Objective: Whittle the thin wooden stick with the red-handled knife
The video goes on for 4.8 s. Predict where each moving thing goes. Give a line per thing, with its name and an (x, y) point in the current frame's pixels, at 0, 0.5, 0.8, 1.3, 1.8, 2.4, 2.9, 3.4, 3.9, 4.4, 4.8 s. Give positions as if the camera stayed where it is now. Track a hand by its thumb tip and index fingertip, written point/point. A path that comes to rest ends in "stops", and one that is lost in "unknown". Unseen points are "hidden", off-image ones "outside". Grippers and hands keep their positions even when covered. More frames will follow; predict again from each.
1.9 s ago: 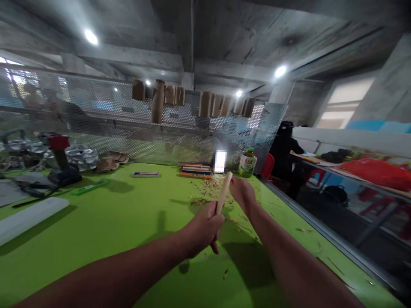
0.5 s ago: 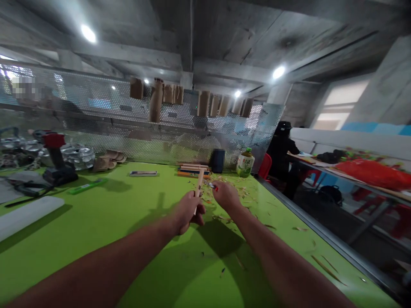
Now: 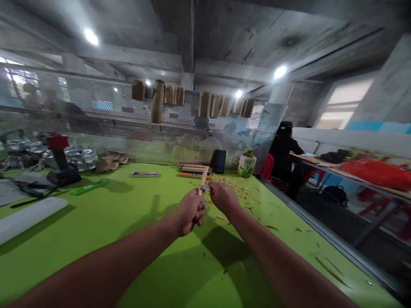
thin wooden stick: (201, 188) (233, 212) (200, 186) (199, 184) (201, 189) (199, 185) (201, 187) (223, 204) (201, 189) (207, 195) (218, 199)
red-handled knife: (210, 190) (237, 182) (222, 182) (208, 190) (212, 187) (212, 188) (209, 189) (237, 179) (209, 188) (216, 184) (243, 177)
left hand: (205, 201)/(205, 197) (232, 229)/(234, 216) (206, 198)/(204, 190) (204, 198)/(204, 192) (208, 199)/(209, 193) (202, 194)/(203, 194) (207, 201)/(207, 195) (224, 218)/(224, 210) (208, 203)/(208, 198) (212, 207)/(213, 198) (225, 219)/(224, 208)
right hand: (212, 190)/(211, 193) (235, 183)/(233, 183) (221, 183)/(218, 182) (210, 192)/(209, 195) (212, 188)/(210, 189) (214, 188)/(212, 189) (210, 188)/(209, 192) (236, 182)/(234, 183) (211, 190)/(210, 192) (217, 184)/(215, 185) (241, 177)/(239, 178)

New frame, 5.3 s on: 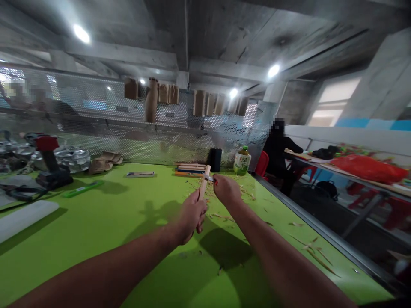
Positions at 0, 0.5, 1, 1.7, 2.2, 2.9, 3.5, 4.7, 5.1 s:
thin wooden stick: (203, 190) (234, 214) (210, 200) (193, 198) (208, 208) (193, 198) (199, 199) (219, 223) (200, 196)
red-handled knife: (214, 181) (219, 180) (225, 178) (206, 184) (223, 174) (205, 186) (214, 176) (224, 179) (218, 182)
left hand: (210, 204)/(210, 194) (233, 226)/(233, 217) (216, 209)/(215, 208) (202, 197)/(204, 190) (216, 211)/(216, 197) (200, 193)/(202, 189) (211, 204)/(213, 197) (225, 220)/(226, 215) (205, 201)/(206, 199)

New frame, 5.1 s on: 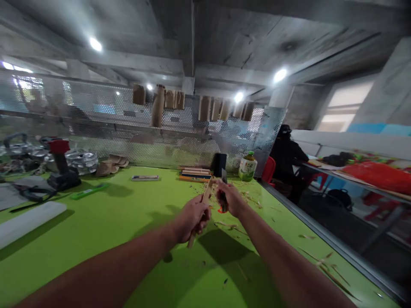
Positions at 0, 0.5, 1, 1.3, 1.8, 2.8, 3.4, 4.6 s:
thin wooden stick: (204, 202) (212, 200) (195, 187) (198, 187) (201, 192) (204, 197) (199, 188) (213, 199)
red-handled knife: (223, 188) (232, 184) (203, 196) (207, 195) (227, 183) (211, 187) (212, 190) (241, 184)
left hand: (209, 207)/(211, 206) (212, 210)/(215, 209) (200, 200)/(198, 197) (202, 198)/(202, 196) (206, 207)/(208, 202) (212, 210)/(213, 211) (203, 201)/(205, 198) (215, 210)/(219, 207)
right hand: (217, 179)/(212, 188) (224, 176)/(223, 183) (207, 199)/(205, 202) (208, 195)/(207, 199) (226, 186)/(224, 184) (216, 190)/(214, 192) (213, 194)/(210, 193) (235, 176)/(232, 179)

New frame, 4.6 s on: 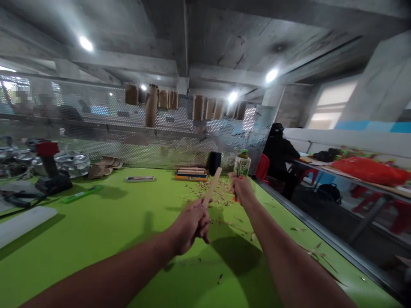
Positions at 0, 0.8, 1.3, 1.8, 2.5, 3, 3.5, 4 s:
thin wooden stick: (208, 197) (193, 190) (196, 190) (227, 223) (195, 191) (194, 190) (205, 200) (209, 198)
red-handled knife: (236, 181) (205, 189) (206, 187) (229, 179) (203, 189) (210, 188) (215, 185) (235, 182)
left hand: (210, 207)/(215, 205) (199, 197)/(198, 195) (202, 200)/(203, 197) (223, 223)/(226, 221) (203, 203)/(202, 199) (198, 201)/(200, 198) (210, 213)/(212, 206) (210, 209)/(213, 213)
right hand: (230, 174)/(228, 177) (205, 192)/(204, 193) (208, 189)/(207, 190) (228, 182)/(226, 185) (206, 189)/(205, 191) (211, 190)/(208, 189) (216, 185)/(214, 187) (228, 175)/(226, 178)

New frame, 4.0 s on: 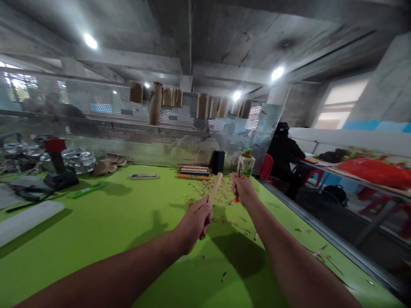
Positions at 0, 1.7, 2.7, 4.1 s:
thin wooden stick: (212, 197) (232, 213) (226, 208) (202, 196)
red-handled knife: (238, 181) hidden (227, 181) (228, 177)
left hand: (213, 207)/(216, 212) (229, 223)/(231, 216) (224, 218)/(224, 208) (208, 206)/(209, 198)

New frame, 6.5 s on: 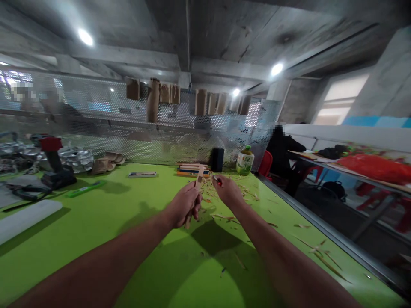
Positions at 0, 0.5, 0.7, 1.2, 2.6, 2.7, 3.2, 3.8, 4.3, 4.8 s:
thin wooden stick: (197, 187) (197, 193) (209, 205) (195, 194) (198, 198) (196, 192) (199, 197) (197, 193) (200, 197) (196, 197)
red-handled knife: (218, 181) (208, 182) (226, 177) (207, 183) (221, 178) (210, 182) (213, 180) (209, 183) (214, 180) (220, 178)
left hand: (201, 189)/(202, 193) (204, 195)/(206, 193) (214, 203)/(215, 197) (202, 194)/(205, 189) (206, 199)/(207, 188) (202, 195)/(205, 187) (208, 198)/(209, 189) (203, 195)/(206, 187) (208, 197)/(210, 189) (203, 197)/(205, 188)
right hand: (212, 180)/(212, 183) (213, 183)/(211, 184) (225, 179)/(224, 181) (209, 185)/(207, 187) (220, 180)/(219, 180) (211, 184)/(210, 185) (214, 180)/(213, 181) (210, 185)/(208, 187) (214, 180)/(213, 182) (221, 180)/(219, 180)

